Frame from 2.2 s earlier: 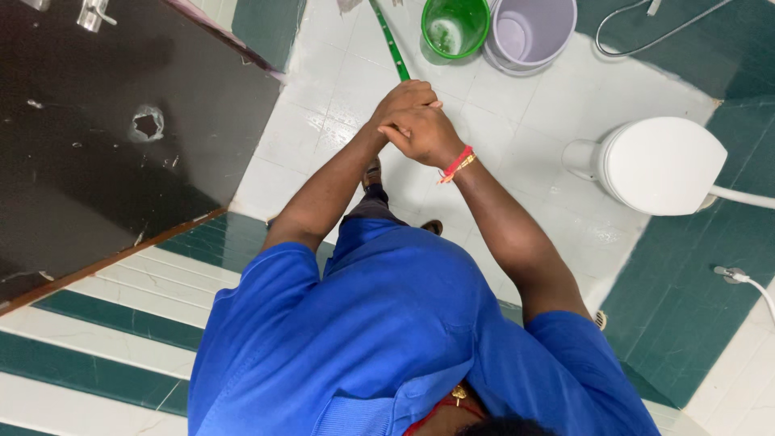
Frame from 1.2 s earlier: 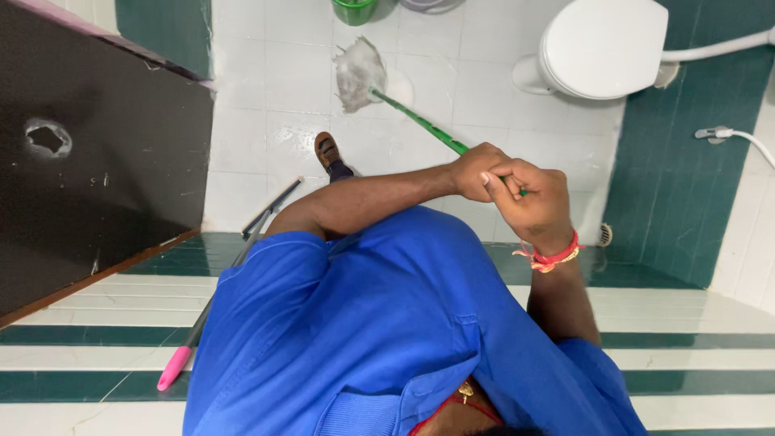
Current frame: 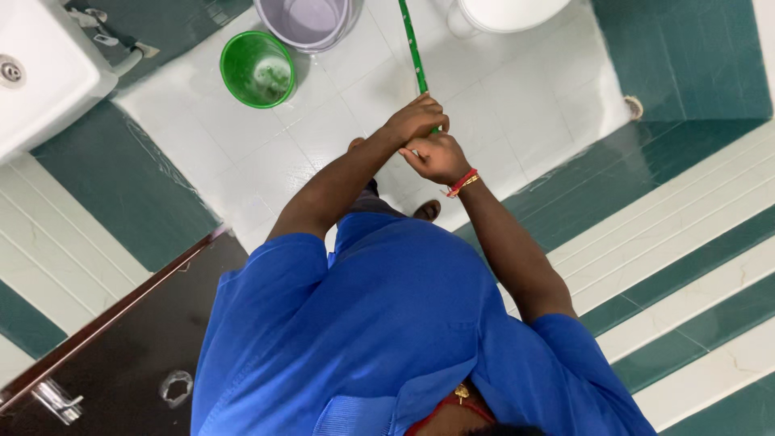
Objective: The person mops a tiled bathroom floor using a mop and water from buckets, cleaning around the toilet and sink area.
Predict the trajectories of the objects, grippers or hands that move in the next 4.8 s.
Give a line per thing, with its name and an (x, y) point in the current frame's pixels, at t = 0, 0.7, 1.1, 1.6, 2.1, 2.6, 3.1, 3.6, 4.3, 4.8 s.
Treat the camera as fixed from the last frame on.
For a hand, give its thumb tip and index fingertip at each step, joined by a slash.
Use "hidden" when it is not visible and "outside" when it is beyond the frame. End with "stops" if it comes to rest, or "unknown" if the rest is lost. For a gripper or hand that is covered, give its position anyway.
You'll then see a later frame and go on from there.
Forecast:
mop with green handle: (413, 46) (444, 180) (443, 202) (412, 37) outside (390, 133) (393, 223) (476, 114) (484, 106) (380, 225)
left hand: (436, 132)/(441, 130) (508, 293)/(510, 277) (480, 306)/(496, 299) (441, 172)/(444, 165) (416, 114)/(422, 108) (399, 268)/(406, 259) (373, 337)/(378, 319) (424, 223)/(426, 218) (407, 214)/(415, 212) (308, 329)/(316, 319)
right hand: (401, 152)/(410, 154) (512, 296)/(511, 298) (484, 317)/(485, 316) (423, 161)/(425, 160) (382, 93)/(387, 94) (380, 251)/(384, 252) (388, 332)/(389, 333) (443, 200)/(443, 204) (414, 182)/(411, 188) (321, 325)/(325, 323)

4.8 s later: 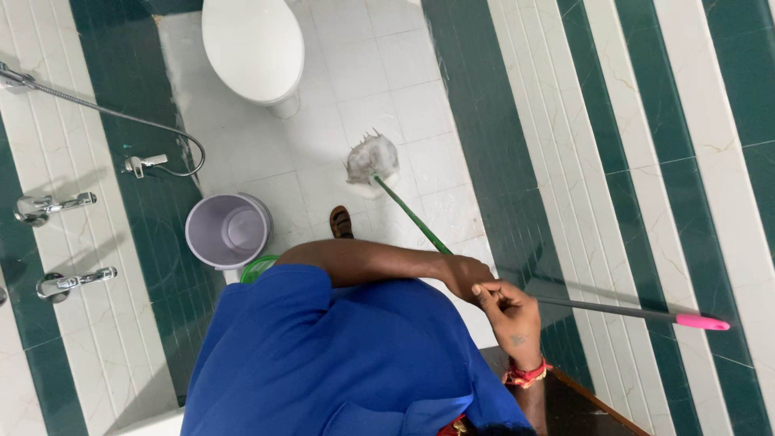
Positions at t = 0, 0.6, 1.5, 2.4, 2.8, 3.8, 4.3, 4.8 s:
mop with green handle: (413, 216) (379, 126) (375, 103) (395, 131) (382, 7) (395, 152) (400, 94) outside
left hand: (487, 309)/(483, 300) (427, 214)/(427, 213) (427, 206)/(425, 201) (427, 224)/(437, 220) (384, 112)/(396, 99) (412, 273)/(417, 272) (416, 208)/(423, 203) (401, 81)/(407, 76)
right hand: (478, 291)/(478, 287) (417, 197)/(418, 199) (409, 182)/(409, 183) (423, 201)/(421, 197) (364, 85)/(357, 75) (412, 250)/(407, 245) (415, 172)/(407, 168) (386, 45)/(381, 39)

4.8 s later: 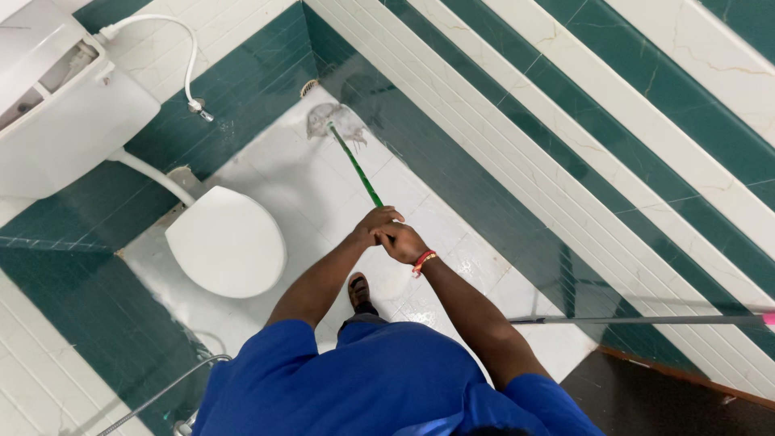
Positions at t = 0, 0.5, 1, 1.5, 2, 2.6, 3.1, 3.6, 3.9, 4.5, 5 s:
mop with green handle: (356, 166) (404, 224) (482, 306) (423, 228) (333, 146) (422, 211) (482, 254) (388, 187) (324, 149) (390, 188) (480, 231)
left hand: (396, 235)/(399, 229) (463, 293)/(468, 283) (572, 373)/(570, 365) (511, 276)/(519, 268) (402, 205)/(402, 201) (518, 260)/(514, 250) (588, 283)/(582, 277) (481, 213)/(481, 203) (402, 186)/(400, 181) (488, 226)/(485, 219) (594, 247)/(583, 240)
right hand: (379, 236)/(372, 232) (462, 310)/(452, 305) (590, 380)/(583, 376) (510, 276)/(503, 273) (385, 204)/(379, 202) (508, 262)/(500, 258) (588, 280)/(582, 277) (466, 215)/(460, 212) (384, 187)/(378, 186) (477, 232)/(469, 230) (594, 248)/(586, 243)

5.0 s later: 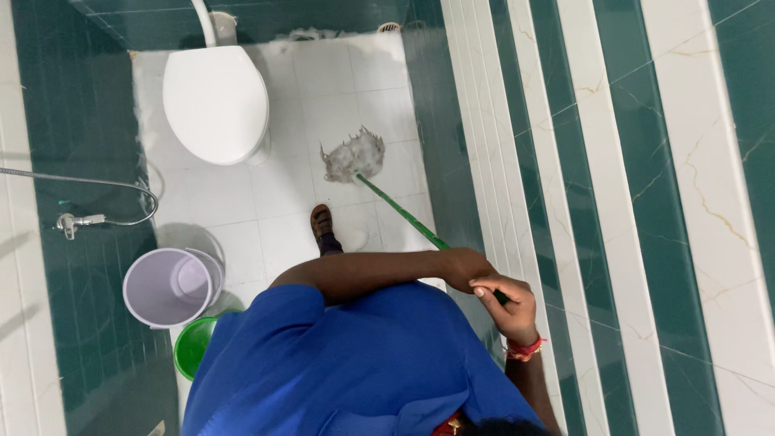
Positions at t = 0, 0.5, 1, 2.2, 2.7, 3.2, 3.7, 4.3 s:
mop with green handle: (402, 212) (353, 125) (297, 42) (385, 171) (312, 73) (299, 43) (371, 139) (373, 169)
left hand: (489, 297)/(487, 288) (432, 198)/(435, 190) (352, 129)/(353, 120) (475, 226)/(472, 221) (392, 139)/(391, 133) (362, 129)/(363, 121) (434, 228)/(440, 221) (417, 258)/(423, 250)
right hand: (479, 290)/(476, 281) (406, 184)/(402, 178) (314, 112)/(314, 107) (461, 217)/(457, 212) (353, 132)/(349, 128) (327, 120)/(325, 117) (406, 221)/(403, 214) (397, 252)/(396, 246)

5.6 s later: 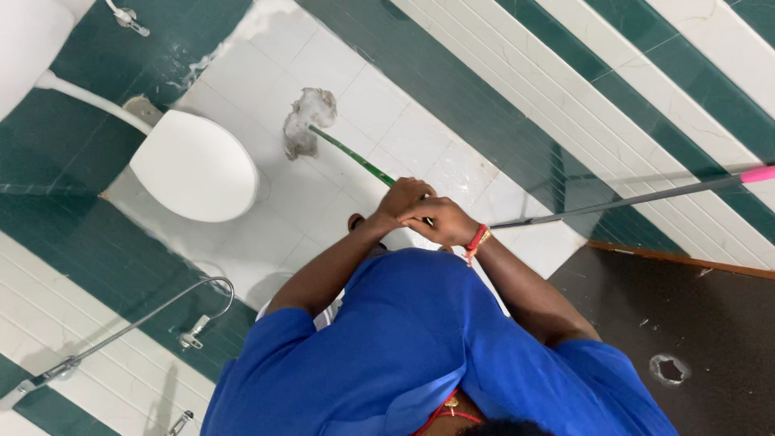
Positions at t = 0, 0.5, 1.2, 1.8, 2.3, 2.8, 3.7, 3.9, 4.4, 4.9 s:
mop with green handle: (352, 155) (432, 192) (449, 172) (341, 60) (449, 152) (519, 236) (356, 44) (352, 56) (423, 162) (439, 166)
left hand: (432, 213)/(430, 199) (528, 240)/(524, 228) (530, 248)/(539, 232) (399, 131)/(396, 119) (541, 217)/(538, 214) (598, 328)/(598, 323) (407, 118)/(402, 109) (406, 130)/(399, 122) (498, 247)/(492, 238) (526, 253)/(526, 248)
right hand: (406, 227)/(400, 222) (520, 253)/(513, 245) (529, 244)/(526, 234) (380, 128)/(378, 124) (535, 218)/(532, 209) (636, 338)/(634, 328) (391, 114)/(386, 111) (388, 130)/(384, 127) (515, 253)/(516, 245) (538, 239)/(533, 234)

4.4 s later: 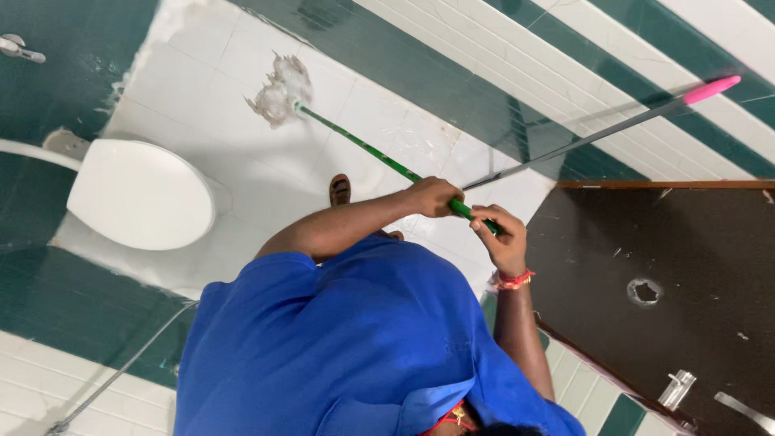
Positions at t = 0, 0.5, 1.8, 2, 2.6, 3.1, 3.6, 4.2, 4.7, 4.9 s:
mop with green handle: (366, 147) (383, 147) (392, 92) (399, 93) (219, 47) (213, 47) (374, 79) (308, 86) (165, 99) (172, 104)
left hand: (460, 216)/(453, 208) (487, 217)/(488, 211) (517, 107)/(517, 94) (521, 102)/(517, 94) (332, 70)/(323, 56) (322, 73)/(314, 63) (477, 62)/(473, 50) (415, 67)/(409, 54) (266, 97)/(259, 98) (285, 101)/(276, 105)
right hand: (473, 223)/(472, 214) (493, 203)/(488, 199) (528, 105)/(520, 96) (529, 95)/(518, 94) (332, 81)/(328, 84) (328, 81)/(327, 81) (495, 48)/(487, 48) (417, 64)/(409, 72) (267, 121)/(265, 123) (290, 126)/(288, 126)

